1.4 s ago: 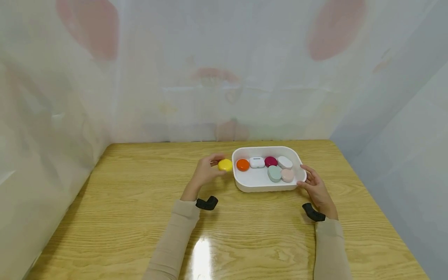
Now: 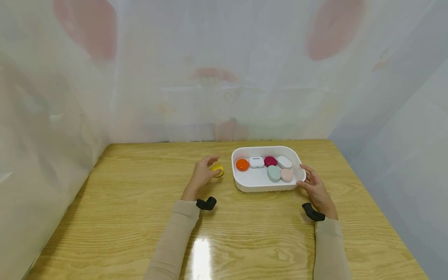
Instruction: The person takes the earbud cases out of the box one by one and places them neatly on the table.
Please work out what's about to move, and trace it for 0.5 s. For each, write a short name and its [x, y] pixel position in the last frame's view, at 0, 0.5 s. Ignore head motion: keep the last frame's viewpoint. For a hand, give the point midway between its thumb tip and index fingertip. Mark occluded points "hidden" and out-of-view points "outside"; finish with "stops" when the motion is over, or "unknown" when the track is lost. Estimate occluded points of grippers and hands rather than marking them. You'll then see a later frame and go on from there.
left hand: [219, 164] [242, 161]

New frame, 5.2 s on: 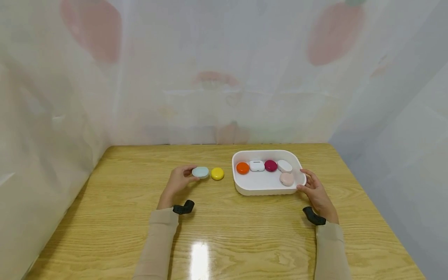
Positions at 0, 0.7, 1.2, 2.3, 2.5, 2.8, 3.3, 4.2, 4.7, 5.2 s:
left hand: [196, 173] [196, 173] [197, 170] [243, 163] [252, 164] [258, 163] [260, 164] [255, 168] [257, 167] [261, 164]

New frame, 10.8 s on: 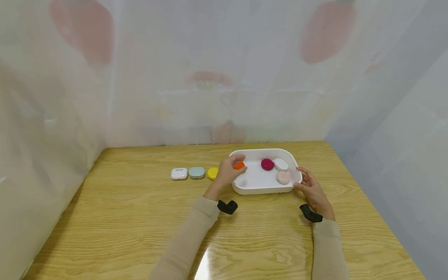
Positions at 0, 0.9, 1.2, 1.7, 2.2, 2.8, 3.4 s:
left hand: [245, 163] [268, 163] [271, 165] [270, 169] [267, 168] [269, 170] [272, 167]

